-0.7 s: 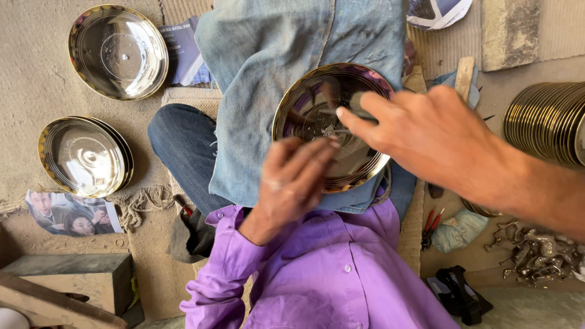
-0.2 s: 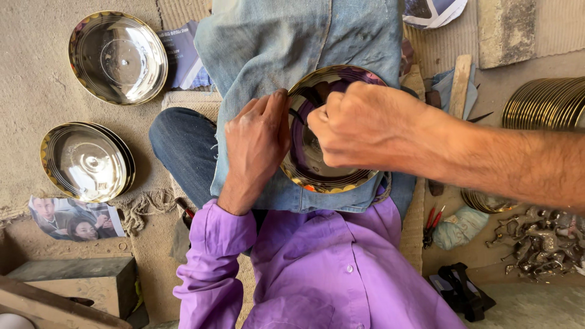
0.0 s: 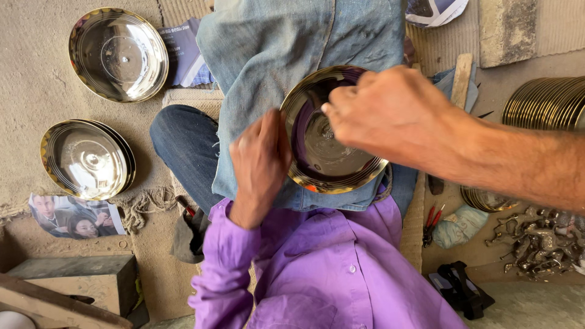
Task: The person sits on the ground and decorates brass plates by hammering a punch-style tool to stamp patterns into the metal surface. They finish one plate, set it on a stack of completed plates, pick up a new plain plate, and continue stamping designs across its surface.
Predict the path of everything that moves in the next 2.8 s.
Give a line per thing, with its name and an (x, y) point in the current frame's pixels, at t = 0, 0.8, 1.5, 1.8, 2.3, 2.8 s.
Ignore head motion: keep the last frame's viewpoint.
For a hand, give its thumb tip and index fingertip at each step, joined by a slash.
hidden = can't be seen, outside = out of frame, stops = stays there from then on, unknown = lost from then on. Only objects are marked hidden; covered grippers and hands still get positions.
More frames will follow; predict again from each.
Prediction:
metal divider compass: (333, 121) (360, 126) (360, 131) (360, 132) (365, 133) (367, 135)
left hand: (283, 123)/(279, 128) (284, 143)/(278, 152) (294, 169)/(287, 184) (296, 113)/(281, 110) (302, 177)/(289, 188) (293, 162)/(285, 178)
right hand: (367, 115)/(348, 102) (374, 148)/(366, 104) (371, 156)/(366, 111) (375, 154)/(365, 113) (374, 158)/(373, 115) (371, 163)/(376, 117)

